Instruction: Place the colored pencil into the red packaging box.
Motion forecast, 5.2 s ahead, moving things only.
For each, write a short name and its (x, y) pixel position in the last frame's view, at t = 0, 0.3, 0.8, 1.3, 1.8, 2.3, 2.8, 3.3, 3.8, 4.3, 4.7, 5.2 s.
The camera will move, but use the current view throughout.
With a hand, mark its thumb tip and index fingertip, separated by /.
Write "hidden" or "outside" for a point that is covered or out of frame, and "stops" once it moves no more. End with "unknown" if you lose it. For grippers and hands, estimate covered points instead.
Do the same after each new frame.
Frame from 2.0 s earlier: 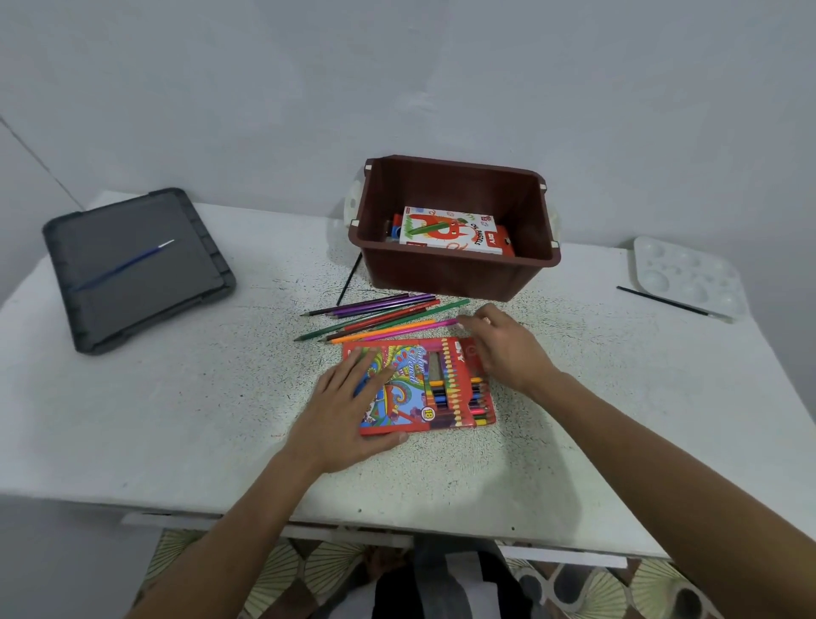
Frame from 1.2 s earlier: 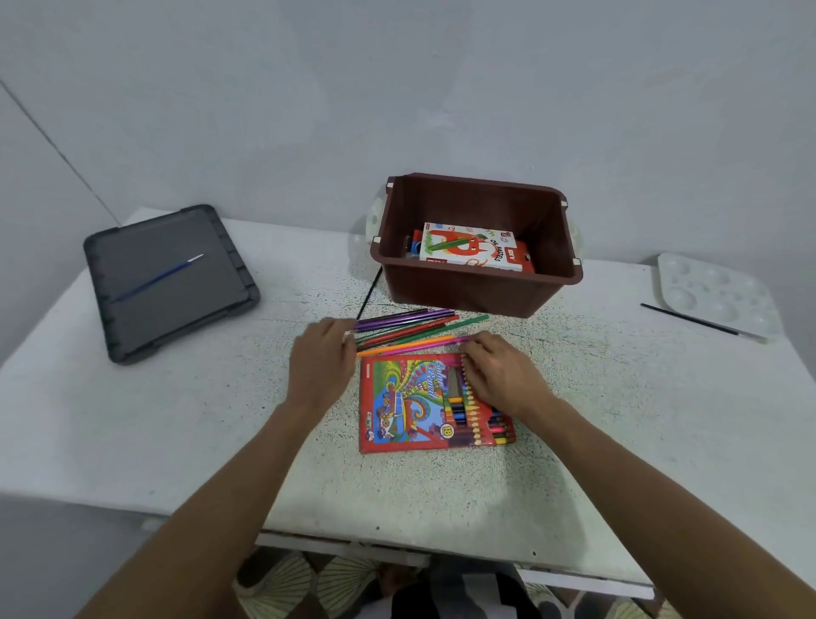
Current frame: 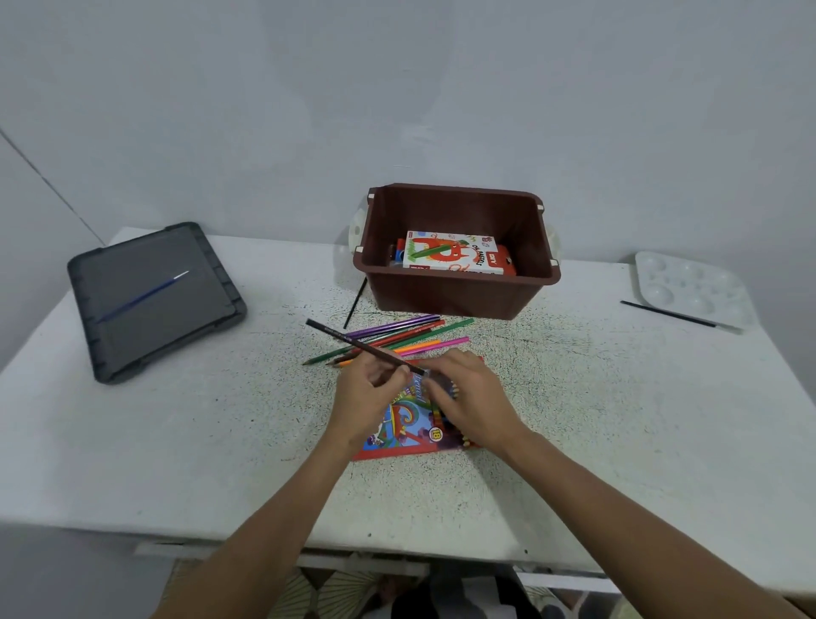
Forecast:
black pencil: (366, 347) (377, 372) (534, 369) (492, 386) hidden hidden hidden hidden hidden hidden hidden hidden
dark green pencil: (353, 350) (353, 350) (353, 350) (353, 350) (353, 350) (356, 347) (314, 331) (361, 381) (525, 376) (488, 392) hidden hidden
left hand: (406, 370)/(406, 359) (417, 385)/(415, 376) (365, 399)/(363, 390) (368, 408)/(364, 394) (366, 405)/(363, 394) (323, 359)/(321, 350) (351, 353)/(344, 351) (410, 395)/(406, 384) (364, 417)/(357, 397) (369, 422)/(360, 397) (366, 419)/(358, 397) (337, 366)/(332, 351)
right hand: (425, 380)/(420, 361) (434, 381)/(428, 372) (601, 376)/(593, 362) (525, 401)/(516, 384) (493, 394)/(475, 391) (490, 392)/(479, 374) (479, 378)/(471, 362) (427, 391)/(422, 379) (590, 382)/(580, 374) (503, 407)/(502, 388) (476, 408)/(478, 392) (485, 400)/(475, 385)

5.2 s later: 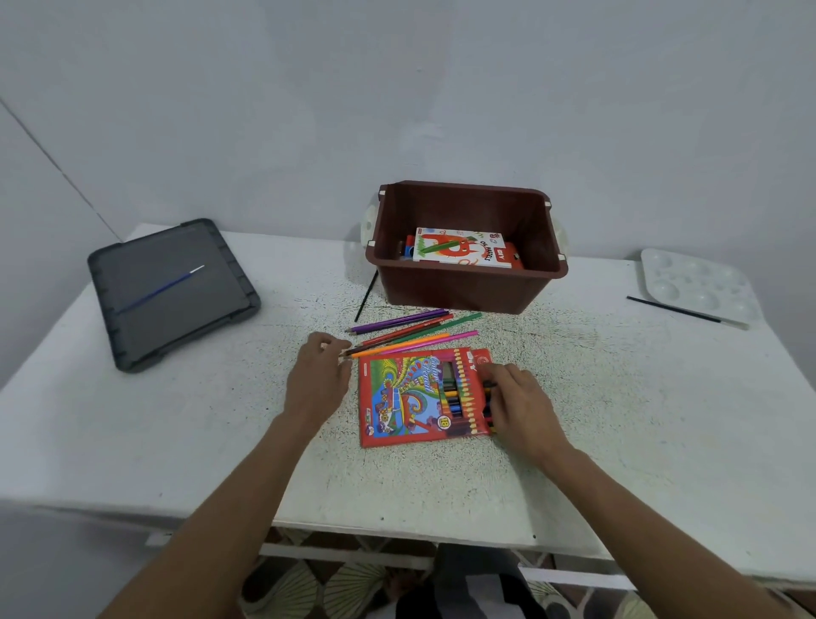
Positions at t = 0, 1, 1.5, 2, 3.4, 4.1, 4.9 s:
brown pencil: (390, 337) (337, 360) (364, 368) (523, 364) hidden hidden hidden
orange pencil: (396, 346) (396, 346) (396, 346) (396, 346) (399, 345) (355, 308) (398, 379)
left hand: (349, 357)/(343, 343) (398, 365)/(392, 363) (422, 382)/(418, 373) (379, 394)/(373, 374) (353, 373)/(353, 354) (390, 356)/(382, 356) (435, 382)/(427, 372)
right hand: (494, 389)/(484, 376) (433, 373)/(429, 357) (428, 378)/(425, 366) (582, 362)/(575, 358) (494, 383)/(486, 365) (463, 379)/(454, 359) (459, 378)/(455, 371)

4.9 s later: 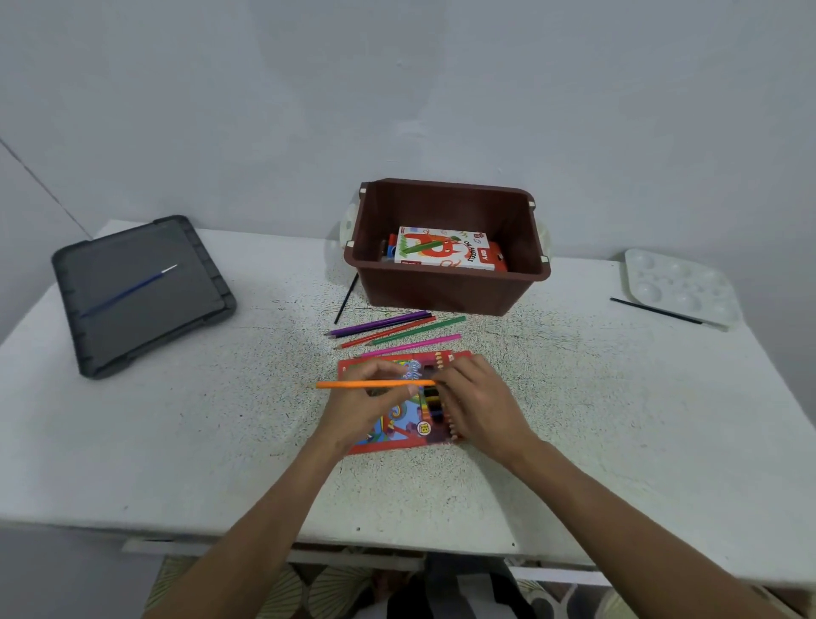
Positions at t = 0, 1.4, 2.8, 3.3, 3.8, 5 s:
orange pencil: (377, 384) (465, 376) hidden hidden hidden hidden
pink pencil: (409, 346) (409, 346) (419, 341) (441, 307) (440, 343) hidden
left hand: (415, 388)/(407, 378) (385, 405)/(367, 381) (407, 337)/(408, 332) (448, 327)/(444, 317) (452, 351)/(447, 346) (382, 387)/(371, 367)
right hand: (440, 384)/(436, 377) (492, 397)/(487, 375) (490, 394)/(478, 361) (483, 368)/(475, 349) (486, 363)/(481, 352) (475, 387)/(468, 365)

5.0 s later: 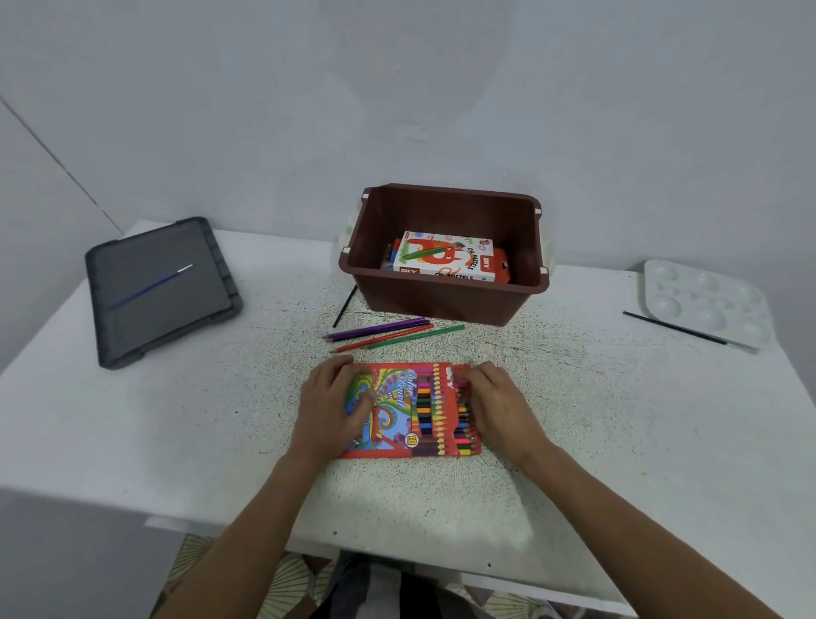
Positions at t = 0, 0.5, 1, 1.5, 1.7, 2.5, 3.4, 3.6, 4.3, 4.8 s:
red pencil: (381, 338) (381, 338) (393, 336) (404, 304) (401, 322) (510, 385) hidden hidden hidden hidden
green pencil: (414, 337) (414, 337) (414, 337) (414, 337) (414, 337) (414, 337) (414, 337) (414, 337) (422, 344) (408, 304)
left hand: (370, 394)/(363, 372) (358, 369)/(353, 355) (359, 339)/(359, 328) (383, 333)/(385, 324) (414, 342)/(418, 338) (366, 372)/(367, 359) (369, 395)/(359, 372) (369, 387)/(358, 373) (385, 342)/(385, 335) (405, 340)/(401, 334)
right hand: (465, 398)/(459, 376) (476, 391)/(465, 370) (475, 394)/(463, 369) (463, 389)/(459, 372) (458, 376)/(456, 359) (549, 385)/(546, 379) (456, 407)/(456, 377) (470, 391)/(458, 373) (472, 392)/(460, 371) (467, 380)/(456, 369)

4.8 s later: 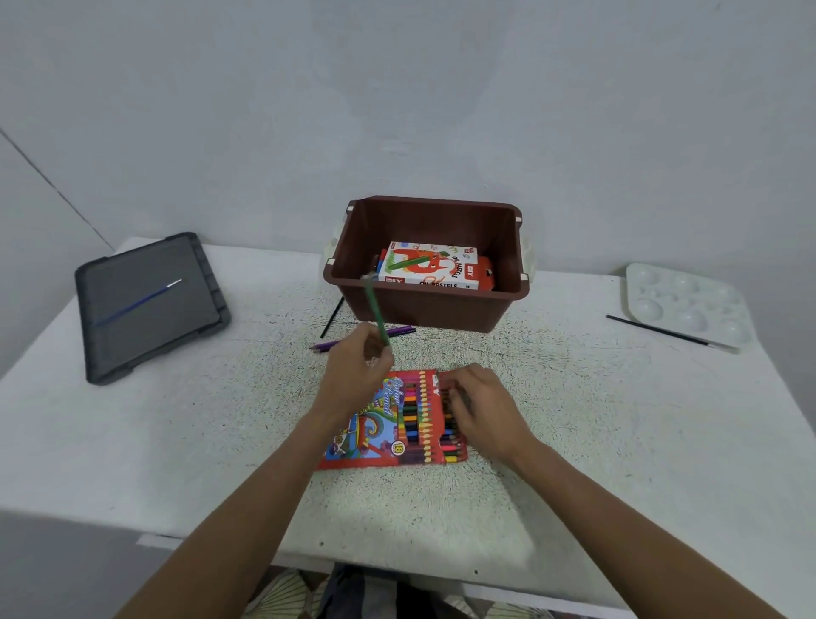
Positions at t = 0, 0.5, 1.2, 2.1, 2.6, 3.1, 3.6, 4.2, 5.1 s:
green pencil: (376, 313) (378, 364) (496, 383) hidden hidden hidden hidden hidden hidden
dark navy pencil: (362, 340) (362, 340) (362, 340) (362, 340) (362, 340) (356, 371) (311, 382) (407, 378) (448, 384)
left hand: (389, 349)/(386, 343) (420, 378)/(413, 372) (339, 396)/(335, 381) (341, 398)/(335, 382) (337, 369)/(347, 352) (348, 355)/(347, 350) (388, 368)/(382, 366) (388, 368)/(384, 366) (350, 392)/(345, 379)
right hand: (452, 387)/(441, 376) (438, 380)/(432, 368) (562, 394)/(554, 381) (452, 390)/(445, 373) (459, 394)/(450, 373) (456, 396)/(448, 374) (428, 379)/(425, 362) (490, 374)/(484, 366) (485, 391)/(482, 376)

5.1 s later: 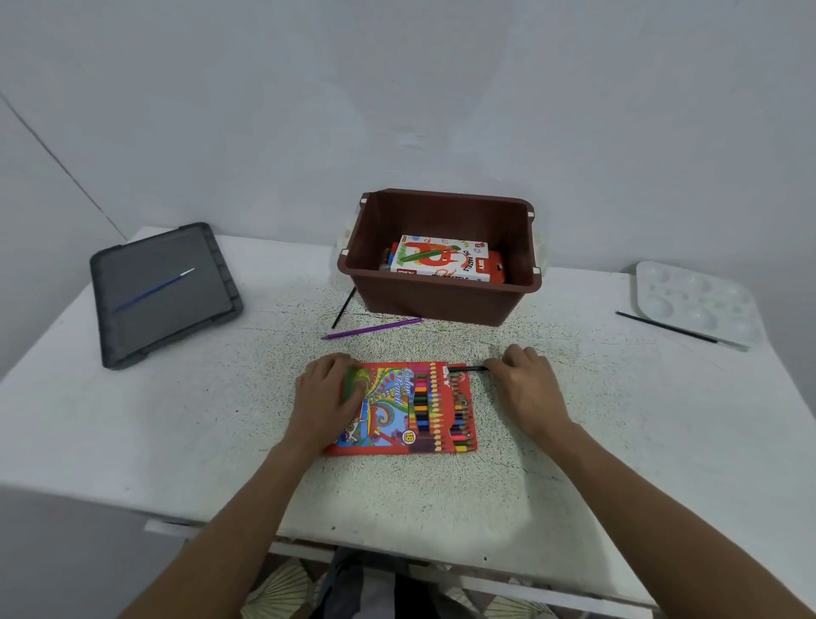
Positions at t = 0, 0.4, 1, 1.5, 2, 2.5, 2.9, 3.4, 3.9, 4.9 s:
purple pencil: (372, 328) (372, 328) (374, 327) (382, 329) (390, 345) (435, 354) (500, 361) hidden hidden hidden
left hand: (362, 381)/(356, 369) (362, 381)/(356, 368) (347, 344)/(353, 330) (360, 345)/(361, 330) (416, 362)/(405, 354) (390, 354)/(388, 351) (364, 387)/(354, 368) (366, 394)/(354, 371) stops
right hand: (494, 383)/(491, 369) (465, 383)/(455, 368) (470, 379)/(459, 354) (465, 380)/(459, 352) (442, 371)/(440, 357) (492, 373)/(486, 357) (566, 367)/(553, 353) (458, 393)/(459, 367) (475, 376)/(471, 355) (430, 398)/(449, 357)

